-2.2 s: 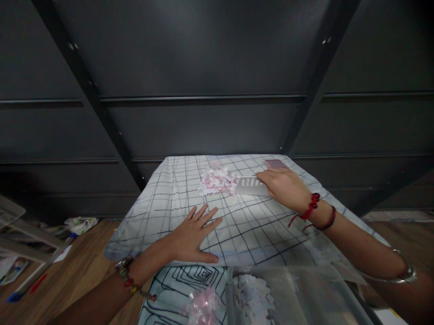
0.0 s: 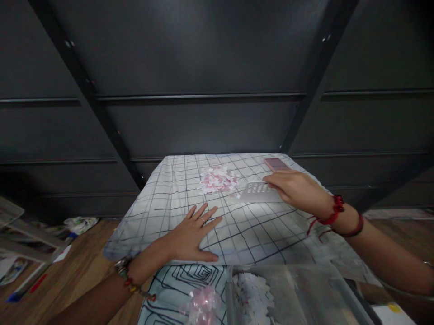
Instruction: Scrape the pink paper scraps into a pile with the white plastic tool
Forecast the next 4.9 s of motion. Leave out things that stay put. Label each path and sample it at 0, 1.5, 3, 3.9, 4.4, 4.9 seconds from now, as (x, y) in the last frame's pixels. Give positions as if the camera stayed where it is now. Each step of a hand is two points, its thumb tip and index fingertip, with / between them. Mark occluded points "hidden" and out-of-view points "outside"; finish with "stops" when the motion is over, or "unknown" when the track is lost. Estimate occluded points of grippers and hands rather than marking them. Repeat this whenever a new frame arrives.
white slotted plastic scraper: (259, 191) (272, 228) (245, 180) (251, 188) (241, 183) (241, 182)
right hand: (274, 183)/(264, 185) (296, 216)/(281, 224) (259, 176)/(248, 176) (270, 182)/(255, 184) (258, 179)/(247, 181) (258, 177)/(247, 179)

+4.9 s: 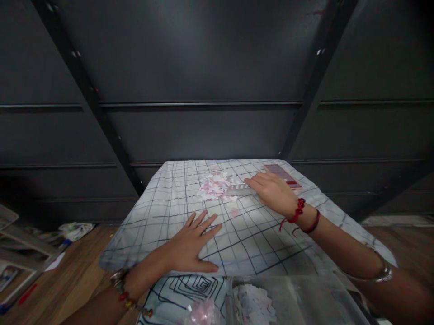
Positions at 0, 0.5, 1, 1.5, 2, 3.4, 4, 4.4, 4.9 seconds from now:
white slotted plastic scraper: (241, 190) (236, 192) (232, 195) (237, 199) (244, 202) (257, 218) (227, 246) (199, 289) (239, 203)
right hand: (259, 185)/(248, 186) (250, 188)/(240, 189) (242, 191)/(238, 193) (252, 193)/(245, 195) (263, 194)/(251, 196) (284, 221)/(267, 214) (257, 245)/(237, 240) (240, 287)/(217, 284) (256, 201)/(244, 197)

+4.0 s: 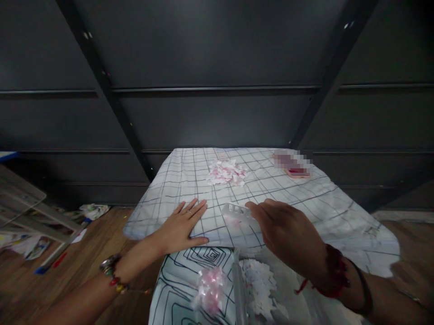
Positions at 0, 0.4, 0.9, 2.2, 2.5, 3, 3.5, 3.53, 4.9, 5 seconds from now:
white slotted plastic scraper: (239, 216) (216, 244) (249, 183) (252, 184) (253, 173) (252, 175) (253, 176) (253, 176) (255, 183) (256, 183)
left hand: (206, 243)/(208, 206) (198, 249)/(205, 209) (203, 225)/(209, 208) (209, 212)/(213, 193) unknown
right hand: (266, 215)/(248, 212) (252, 243)/(231, 242) (266, 180)/(255, 177) (264, 177)/(263, 180) (267, 167)/(265, 171) (265, 169)/(263, 172) (264, 169)/(261, 171) (264, 169)/(261, 170) (269, 177)/(266, 178) (270, 177)/(268, 178)

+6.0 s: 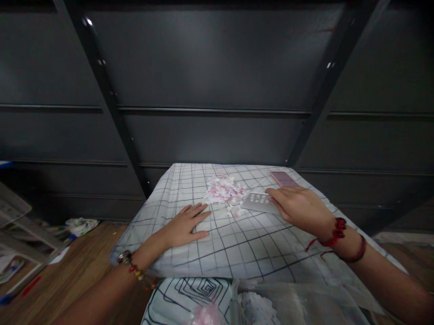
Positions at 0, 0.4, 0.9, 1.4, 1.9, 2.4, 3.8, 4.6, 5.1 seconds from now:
white slotted plastic scraper: (258, 202) (255, 208) (258, 205) (258, 208) (257, 202) (257, 202) (261, 205) (250, 202) (246, 202)
right hand: (272, 198)/(270, 199) (267, 202)/(265, 203) (270, 201)/(269, 201) (272, 202)/(271, 204) (271, 199)/(270, 201) (269, 197)/(269, 198) (272, 198)/(273, 200) (264, 197)/(263, 200) (256, 196)/(255, 198)

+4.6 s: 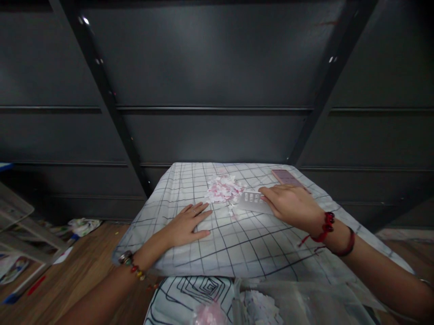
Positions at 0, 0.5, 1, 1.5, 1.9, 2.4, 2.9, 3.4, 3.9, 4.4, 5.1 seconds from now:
right hand: (266, 197)/(265, 199) (258, 196)/(257, 198) (265, 191)/(265, 193) (264, 192)/(264, 193) (255, 194)/(256, 196) (252, 193)/(254, 194) (253, 191)/(254, 193) (257, 189)/(258, 191) (259, 191)/(260, 192) (262, 190)/(263, 191) (269, 190)/(268, 190)

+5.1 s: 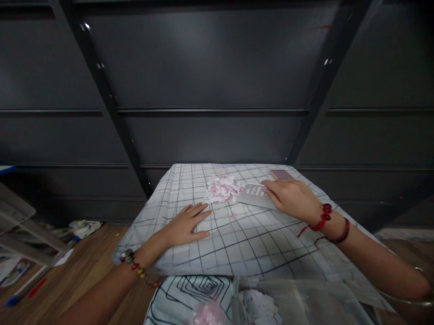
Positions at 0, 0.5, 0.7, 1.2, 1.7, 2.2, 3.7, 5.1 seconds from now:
white slotted plastic scraper: (255, 195) (244, 202) (246, 198) (248, 202) (236, 210) (251, 215) (247, 210) (241, 208)
left hand: (208, 236)/(212, 213) (207, 235)/(212, 213) (208, 235)/(212, 213) (208, 235)/(212, 213) (208, 234)/(212, 213) (197, 257)/(200, 223) (197, 257)/(201, 224) (220, 219)/(224, 217)
right hand: (266, 189)/(265, 189) (255, 199)/(251, 198) (257, 195)/(254, 195) (259, 201)/(256, 201) (248, 208)/(247, 209) (264, 213)/(261, 214) (258, 204)/(258, 204) (253, 200)/(252, 201)

